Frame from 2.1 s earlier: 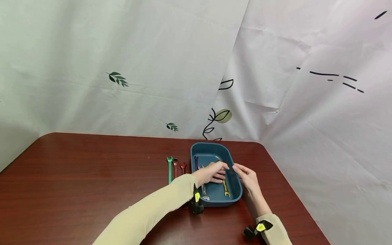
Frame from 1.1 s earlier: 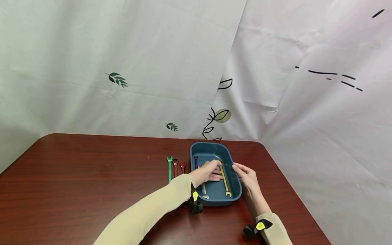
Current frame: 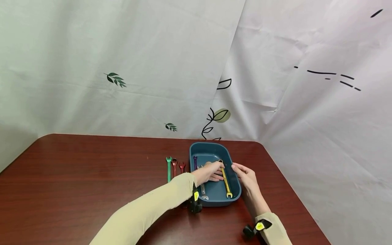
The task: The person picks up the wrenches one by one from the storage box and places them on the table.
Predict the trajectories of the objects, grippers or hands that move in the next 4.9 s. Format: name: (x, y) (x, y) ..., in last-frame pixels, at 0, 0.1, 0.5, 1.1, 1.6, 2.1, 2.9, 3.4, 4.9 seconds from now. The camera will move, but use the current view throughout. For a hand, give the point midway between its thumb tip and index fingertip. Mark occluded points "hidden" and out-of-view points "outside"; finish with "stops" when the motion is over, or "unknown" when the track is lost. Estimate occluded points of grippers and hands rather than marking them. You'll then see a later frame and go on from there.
yellow wrench: (225, 179) (225, 179) (225, 179) (225, 178) (225, 179) (224, 178) (224, 177) (224, 175) (222, 170)
left hand: (221, 171) (221, 171) (221, 172) (221, 174) (222, 174) (222, 174) (221, 172) (220, 169) (219, 164)

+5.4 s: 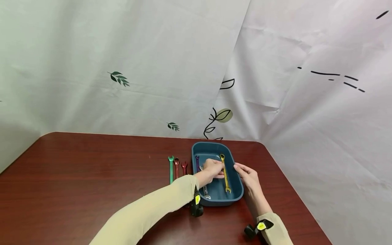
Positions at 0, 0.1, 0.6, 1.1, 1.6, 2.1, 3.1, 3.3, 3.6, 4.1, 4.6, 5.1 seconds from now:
yellow wrench: (225, 173) (225, 173) (223, 173) (220, 172) (219, 171) (218, 171) (210, 169) (209, 168) (205, 168) (199, 168) (194, 171) (187, 175)
left hand: (222, 166) (222, 166) (220, 166) (218, 166) (216, 165) (215, 164) (206, 162) (205, 161) (201, 160) (195, 161) (190, 163) (184, 168)

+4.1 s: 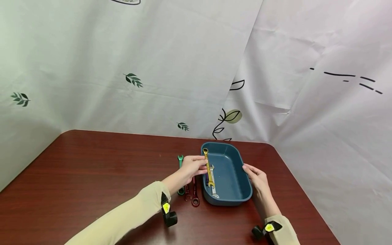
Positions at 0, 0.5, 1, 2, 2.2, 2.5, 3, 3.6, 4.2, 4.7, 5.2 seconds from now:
yellow wrench: (208, 167) (203, 170) (196, 174) (184, 178) (181, 181) (175, 181) stops
left hand: (204, 160) (199, 163) (193, 166) (180, 173) (177, 174) (171, 175) (169, 176) (168, 176) (168, 176) stops

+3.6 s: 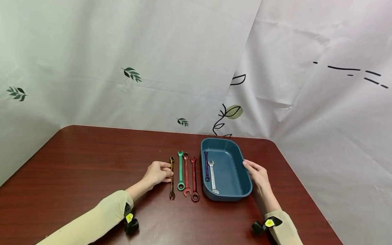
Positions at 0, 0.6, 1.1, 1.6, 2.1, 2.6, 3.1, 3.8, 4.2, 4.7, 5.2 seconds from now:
left hand: (168, 172) (168, 172) (168, 173) (171, 173) (176, 174) (185, 168) (197, 165) (212, 161) (215, 162) (217, 164) (218, 164)

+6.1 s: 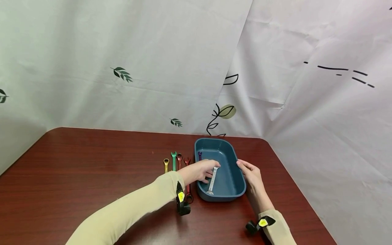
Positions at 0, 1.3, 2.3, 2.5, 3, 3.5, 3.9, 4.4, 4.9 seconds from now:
silver wrench: (213, 179) (220, 182) stops
left hand: (214, 168) (220, 175) (222, 178) stops

